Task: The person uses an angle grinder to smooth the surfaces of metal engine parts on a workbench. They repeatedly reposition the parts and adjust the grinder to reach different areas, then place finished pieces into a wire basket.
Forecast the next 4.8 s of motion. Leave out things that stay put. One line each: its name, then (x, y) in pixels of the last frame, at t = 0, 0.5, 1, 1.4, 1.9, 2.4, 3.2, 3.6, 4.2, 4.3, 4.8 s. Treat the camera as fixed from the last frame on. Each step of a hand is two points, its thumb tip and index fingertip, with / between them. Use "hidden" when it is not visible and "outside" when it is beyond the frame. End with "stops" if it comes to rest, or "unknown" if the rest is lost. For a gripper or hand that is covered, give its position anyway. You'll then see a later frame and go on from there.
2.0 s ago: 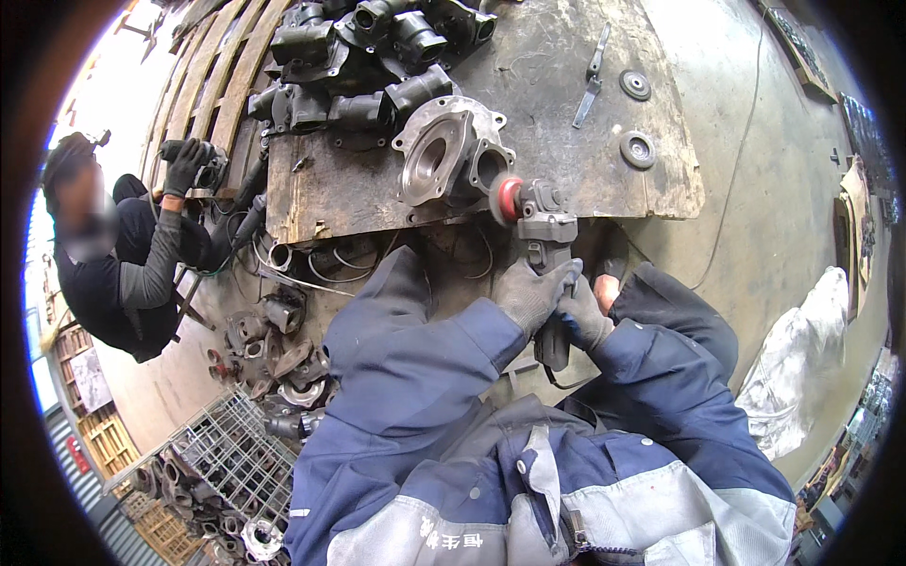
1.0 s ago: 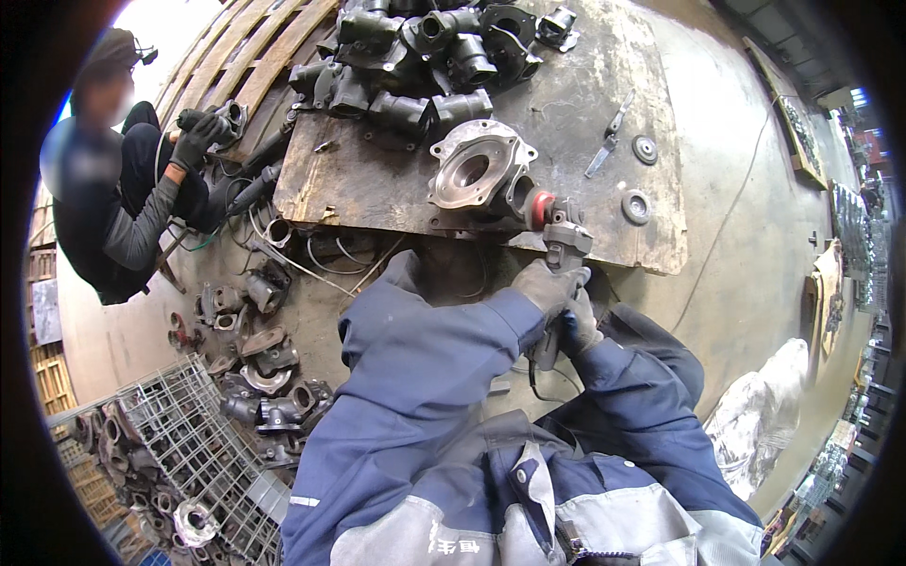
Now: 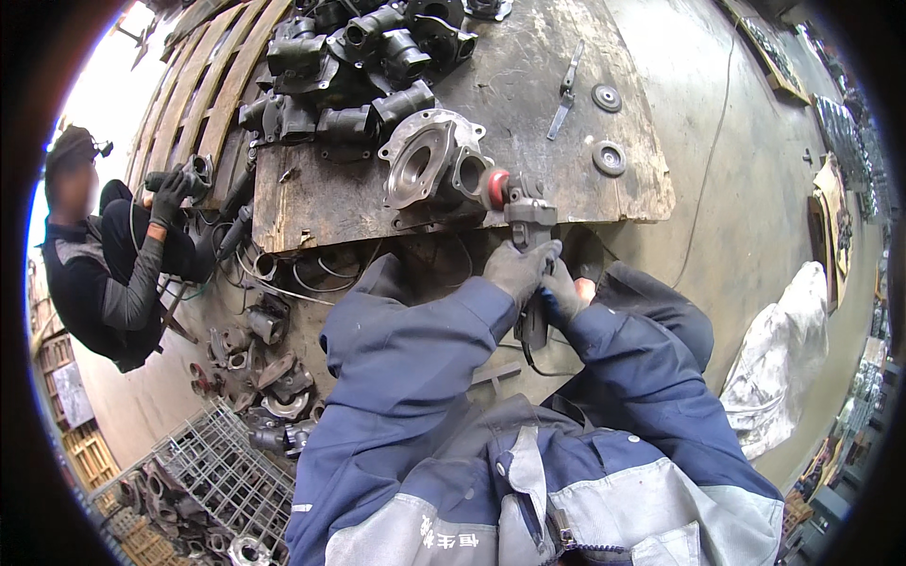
grey angle grinder with red wire brush: (531, 235) (615, 173) (649, 162) (652, 173) (574, 206) (516, 227) (503, 223) (510, 218) (493, 205) (493, 208) (509, 222)
left hand: (551, 246)/(538, 257) (462, 161)/(424, 135) (444, 165)/(421, 158) (427, 119)/(434, 143) (549, 238)/(546, 237) (541, 232)/(536, 237) (530, 232)/(530, 231) (532, 229)/(530, 226) (518, 234)/(513, 230) (513, 231)/(509, 233) (534, 236)/(528, 233)
right hand: (527, 276)/(521, 257) (606, 192)/(586, 183) (652, 166)/(619, 165) (651, 179)/(621, 174) (565, 246)/(560, 204) (520, 269)/(521, 229) (513, 271)/(516, 223) (515, 265)/(516, 231) (500, 260)/(502, 228) (502, 259)/(502, 227) (511, 275)/(515, 227)

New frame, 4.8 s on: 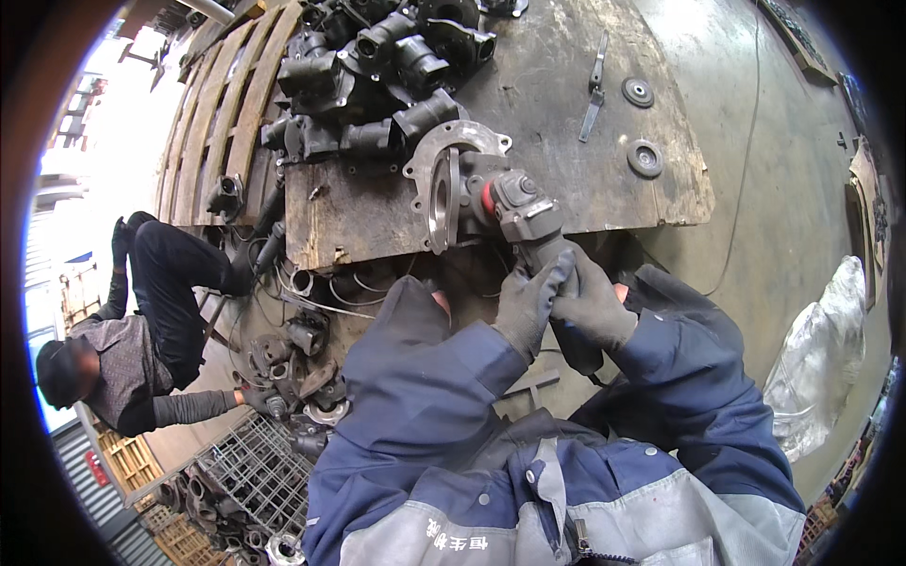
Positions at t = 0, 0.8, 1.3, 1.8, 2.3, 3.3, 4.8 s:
grey angle grinder with red wire brush: (539, 243) (548, 248) (533, 240) (542, 240) (552, 228) (613, 183) (661, 160)
cast metal housing with round flange and square port: (462, 195) (462, 195) (462, 195) (462, 195) (462, 195) (438, 188) (296, 231)
left hand: (566, 260)/(560, 253) (572, 259)/(567, 255) (560, 248)/(556, 242) (561, 250)/(567, 246) (571, 236)/(567, 235) (493, 175)/(484, 168) (288, 241)/(277, 248)
right hand: (541, 301)/(547, 248) (549, 303)/(555, 253) (539, 291)/(540, 238) (545, 291)/(548, 252) (551, 277)/(555, 245) (602, 218)/(598, 191) (665, 193)/(645, 192)

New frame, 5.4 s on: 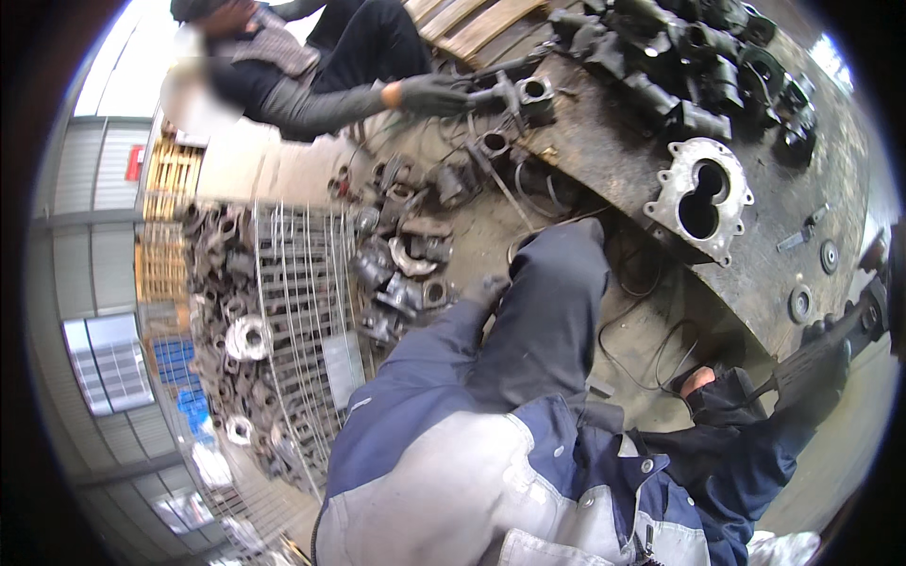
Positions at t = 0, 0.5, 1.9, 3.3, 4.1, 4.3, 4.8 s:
grey angle grinder with red wire brush: (849, 328) (852, 378) (822, 437) (824, 430) (833, 384) (833, 353) (839, 331)
cast metal housing with round flange and square port: (491, 149) (491, 149) (491, 149) (465, 213) (480, 281) (499, 216) (712, 175)
left hand: (504, 278)/(500, 274) (467, 375)/(464, 377) (462, 275)/(458, 284) (470, 205)/(453, 213) (467, 295)/(465, 285) (471, 241)/(465, 225) (693, 154)/(688, 151)
right hand: (844, 350)/(842, 314) (839, 394)/(840, 365) (806, 458)/(811, 434) (809, 441)/(808, 425) (842, 385)/(839, 353) (844, 356)/(838, 324) (843, 336)/(830, 314)

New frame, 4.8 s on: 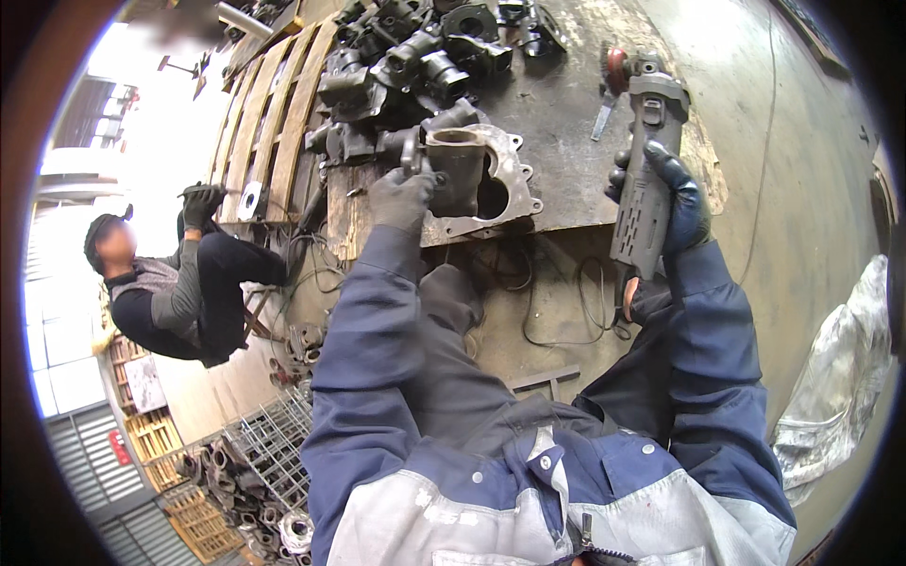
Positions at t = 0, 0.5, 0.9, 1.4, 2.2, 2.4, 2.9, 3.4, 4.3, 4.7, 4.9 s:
grey angle grinder with red wire brush: (653, 149) (672, 150) (676, 155) (665, 148) (650, 156) (651, 160) (575, 147) (534, 147) (549, 165) (560, 164) (564, 188)
cast metal housing with round flange and square port: (450, 170) (486, 173) (487, 172) (483, 175) (483, 167) (486, 168) (482, 161) stops
left hand: (426, 171)/(425, 171) (458, 180)/(476, 170) (469, 165)/(446, 155) (469, 165)/(455, 161) (476, 160)/(473, 143) (470, 159)/(448, 161) (558, 168)/(591, 164) (505, 141)/(549, 136) (521, 146)/(544, 157) (571, 186)/(572, 178) (580, 195)/(577, 191)
right hand: (658, 148)/(631, 148) (680, 150)/(649, 143) (683, 163)/(652, 154) (671, 154)/(645, 155) (658, 164)/(628, 170) (653, 167)/(626, 170) (584, 193)/(565, 188) (527, 200)/(547, 152) (540, 203)/(539, 169) (562, 221)/(557, 192) (564, 237)/(565, 206)

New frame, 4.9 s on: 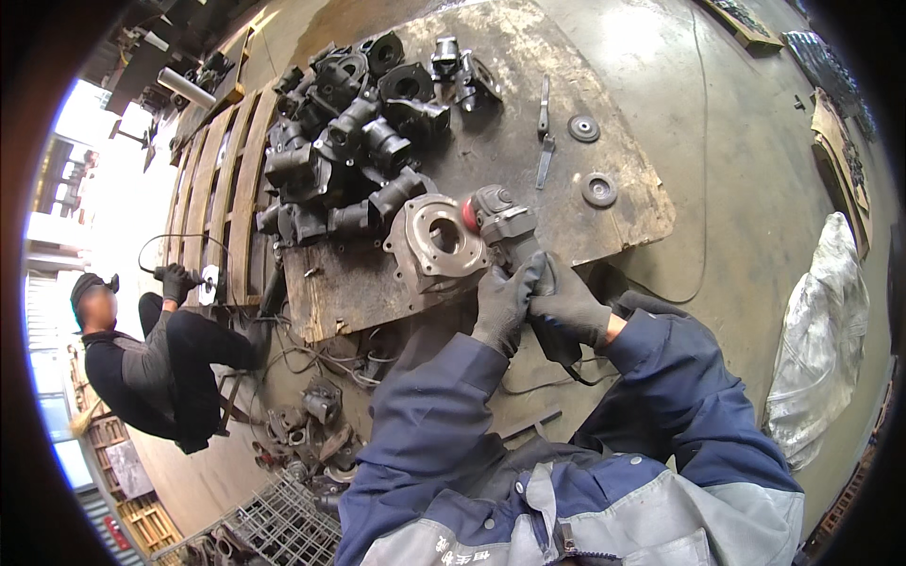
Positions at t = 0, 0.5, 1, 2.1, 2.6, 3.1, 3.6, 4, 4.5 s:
grey angle grinder with red wire brush: (520, 252) (498, 271) (487, 270) (486, 266) (486, 264) (491, 280) (489, 294) (487, 287) (509, 280)
left hand: (536, 257)/(532, 251) (516, 271)/(511, 272) (500, 269)/(500, 270) (500, 269)/(499, 271) (497, 264)/(500, 270) (504, 277)/(505, 281) (508, 297)/(505, 294) (493, 283)/(494, 276) (514, 282)/(518, 287)
right hand: (527, 300)/(523, 268) (509, 311)/(499, 287) (494, 309)/(485, 283) (500, 303)/(491, 281) (496, 302)/(491, 273) (509, 322)/(496, 293) (506, 338)/(495, 317) (505, 324)/(486, 293) (511, 326)/(502, 317)

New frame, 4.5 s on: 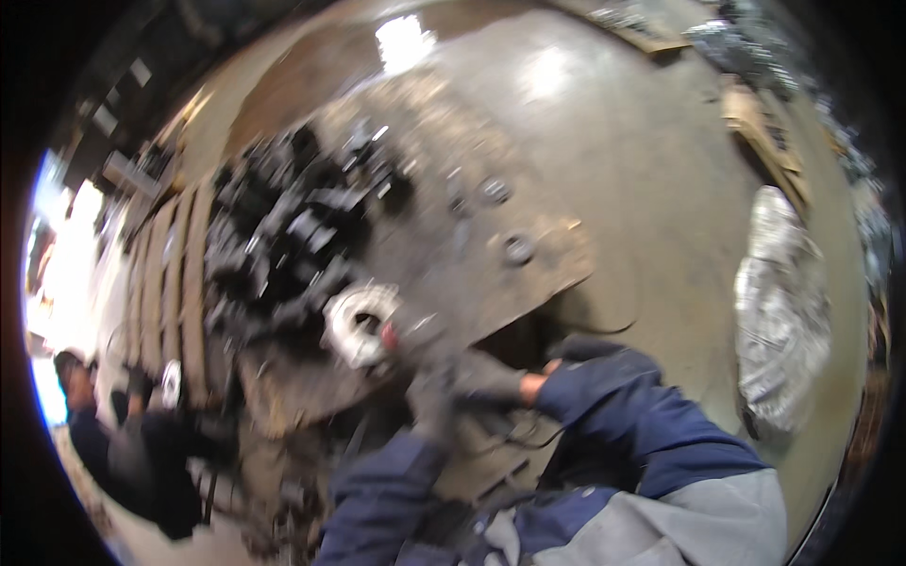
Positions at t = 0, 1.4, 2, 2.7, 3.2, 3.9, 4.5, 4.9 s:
grey angle grinder with red wire brush: (439, 357) (385, 317) (396, 347) (406, 346) (407, 355) (419, 360) (444, 339) (452, 326)
left hand: (444, 357)/(450, 361) (380, 312)/(398, 312) (407, 343)/(414, 348) (421, 342)/(427, 353) (421, 353)/(422, 357) (430, 355)/(432, 359) (457, 338)/(457, 345) (465, 334)/(466, 333)
right hand: (448, 398)/(438, 391) (394, 340)/(389, 333) (420, 378)/(404, 356) (424, 378)/(415, 349) (428, 395)/(419, 359) (438, 400)/(427, 363) (452, 373)/(449, 342) (460, 362)/(458, 339)

